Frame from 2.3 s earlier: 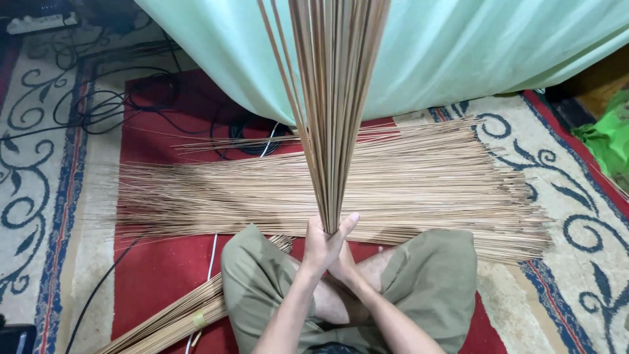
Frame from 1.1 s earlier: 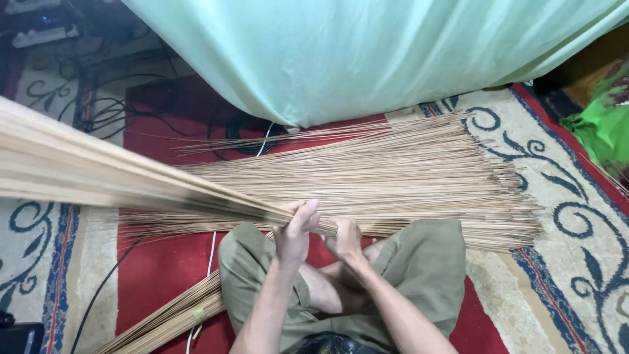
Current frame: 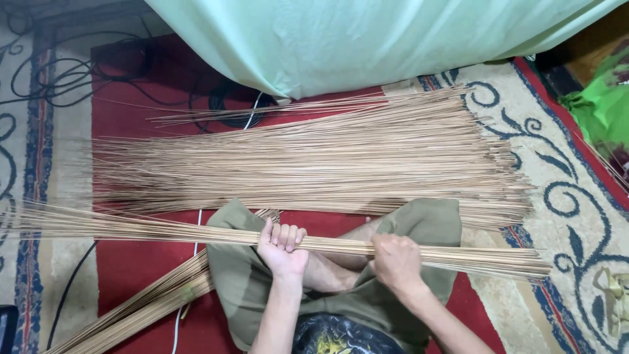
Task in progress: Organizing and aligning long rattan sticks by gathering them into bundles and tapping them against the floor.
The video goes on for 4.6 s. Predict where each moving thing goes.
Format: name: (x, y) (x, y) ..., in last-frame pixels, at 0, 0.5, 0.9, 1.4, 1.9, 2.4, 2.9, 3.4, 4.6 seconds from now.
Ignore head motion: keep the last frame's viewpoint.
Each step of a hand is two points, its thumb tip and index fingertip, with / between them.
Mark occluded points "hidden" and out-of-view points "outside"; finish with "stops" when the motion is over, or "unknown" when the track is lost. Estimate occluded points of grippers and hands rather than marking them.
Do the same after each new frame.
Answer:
long untied bundle of rattan sticks: (280, 239) (284, 241) (286, 258) (287, 258) (284, 255) (252, 269) (179, 314) outside (89, 322)
left hand: (268, 220)/(269, 243) (317, 275)/(310, 277) (292, 261)/(291, 262) (315, 271)/(296, 262) (297, 254)/(296, 258) (260, 264)/(262, 264) (188, 292)/(187, 304) (192, 323)/(194, 346) (150, 304)/(138, 284)
right hand: (379, 253)/(382, 248) (367, 256)/(372, 254) (369, 261)/(372, 263) (357, 271)/(358, 262) (337, 250)/(345, 256) (398, 246)/(395, 239) (317, 214)/(330, 217) (305, 216)/(321, 216) (227, 244)/(216, 232)

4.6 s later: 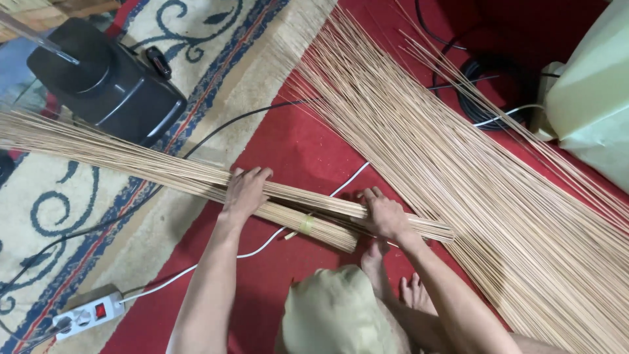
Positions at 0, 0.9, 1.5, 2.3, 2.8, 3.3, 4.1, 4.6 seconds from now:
long untied bundle of rattan sticks: (221, 175) (224, 186) (231, 188) (231, 203) (269, 221) (302, 246) (306, 229) (293, 222)
left hand: (263, 199)/(269, 176) (270, 208)/(274, 188) (275, 212)/(271, 197) (281, 216)/(278, 206) (334, 250)/(321, 234) (362, 280)/(354, 265) (334, 250)/(334, 243) (297, 230)/(300, 220)
right hand: (361, 221)/(360, 198) (362, 232)/(362, 217) (363, 223)/(363, 217) (387, 227)/(387, 223) (449, 252)/(454, 247) (486, 311)/(489, 303) (496, 321)/(506, 311) (450, 285)/(450, 278)

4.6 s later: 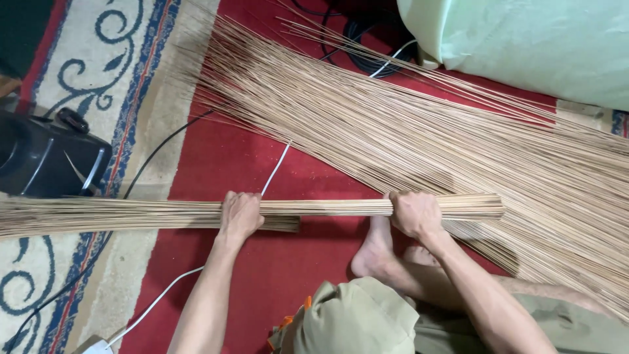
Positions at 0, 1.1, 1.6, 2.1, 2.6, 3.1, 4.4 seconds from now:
long untied bundle of rattan sticks: (246, 208) (204, 220) (154, 225) (138, 210) (144, 217) (130, 224) (130, 215)
left hand: (255, 216)/(256, 207) (222, 229)/(221, 216) (230, 228)/(234, 217) (221, 220)/(227, 206) (226, 230)/(229, 220) (246, 237)/(253, 225) (255, 229)/(262, 220)
right hand: (398, 216)/(398, 210) (344, 211)/(343, 205) (317, 211)/(319, 206) (301, 220)/(309, 209) (321, 179)/(300, 197) (345, 184)/(313, 185) (318, 189)/(291, 193)

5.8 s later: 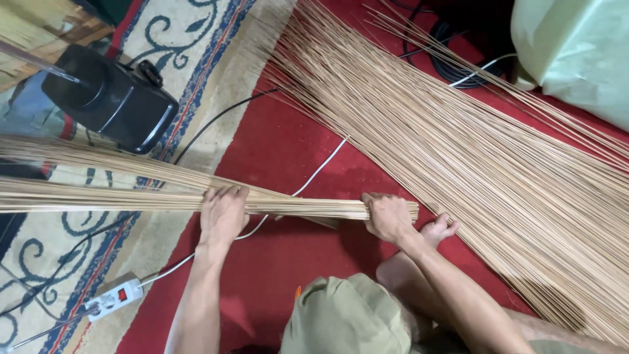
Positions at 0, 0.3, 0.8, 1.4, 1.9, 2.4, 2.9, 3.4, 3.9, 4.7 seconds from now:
long untied bundle of rattan sticks: (197, 202) (160, 174) (154, 166) (150, 162) (146, 170) (323, 229) stops
left hand: (243, 214)/(245, 193) (234, 195)/(219, 174) (294, 225)/(279, 197) (310, 238)/(291, 205) (329, 231)/(319, 209) (332, 231)/(319, 208) (381, 182)/(383, 156) (471, 237)/(478, 223) (465, 240)/(470, 237) (486, 257)/(490, 255)
right hand: (371, 219)/(369, 208) (335, 200)/(331, 191) (338, 204)/(335, 190) (340, 200)/(336, 184) (334, 202)/(329, 173) (332, 212)/(329, 176) (438, 221)/(454, 196) (509, 271)/(521, 256) (527, 290)/(528, 288) (565, 331)/(570, 331)

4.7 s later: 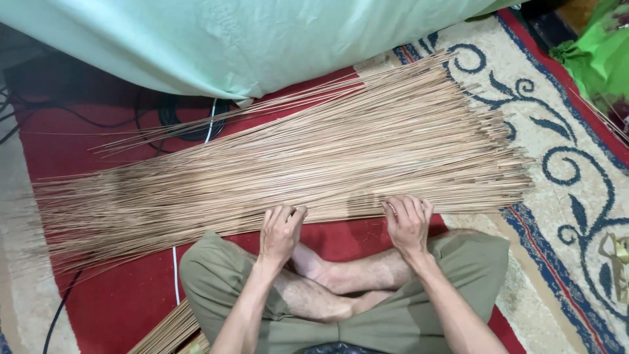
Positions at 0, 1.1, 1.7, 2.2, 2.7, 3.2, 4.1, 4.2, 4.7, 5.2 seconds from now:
single thin rattan stick: (310, 215) (318, 313) stops
single thin rattan stick: hidden hidden hidden hidden (298, 222) (295, 282) (307, 306) stops
left hand: (304, 216)/(306, 212) (300, 248)/(297, 240) (292, 210)/(295, 206) (295, 207)/(296, 209) (291, 217)/(288, 213) (281, 294)/(282, 282) (300, 300)/(293, 283) (300, 287)/(294, 269) (308, 238)/(307, 226) (306, 215)/(304, 205)
right hand: (382, 205)/(385, 201) (389, 251)/(386, 242) (379, 195)/(371, 190) (376, 191)/(377, 192) (397, 211)/(397, 208) (448, 275)/(447, 269) (467, 302)/(457, 285) (456, 294)/(446, 276) (392, 245)/(389, 235) (387, 197)/(384, 191)

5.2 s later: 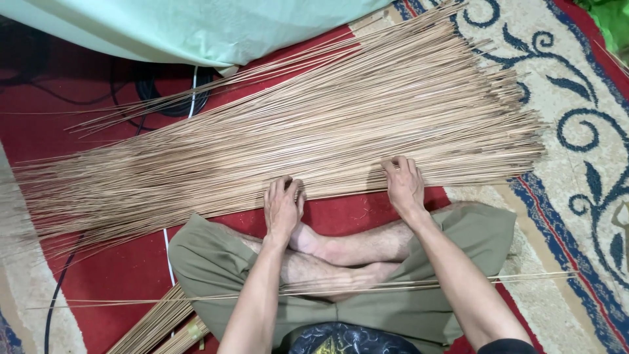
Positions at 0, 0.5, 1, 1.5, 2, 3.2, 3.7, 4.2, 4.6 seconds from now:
single thin rattan stick: hidden (280, 198) (270, 225) (287, 309) (304, 306) stops
single thin rattan stick: hidden hidden hidden hidden hidden hidden (293, 202) (312, 286) (313, 302)
left hand: (302, 194)/(300, 184) (305, 192)/(302, 187) (303, 228)/(302, 222) (306, 313)/(302, 305) (303, 306)/(295, 296) (308, 198)/(305, 189) (306, 197)/(305, 192) (298, 296)/(298, 284) (302, 314)/(301, 302)
right hand: (387, 172)/(384, 166) (393, 178)/(395, 177) (437, 224)/(436, 220) (464, 293)/(464, 285) (447, 289)/(447, 276) (392, 178)/(392, 177) (401, 185)/(401, 184) (428, 273)/(430, 265) (422, 294)/(422, 285)

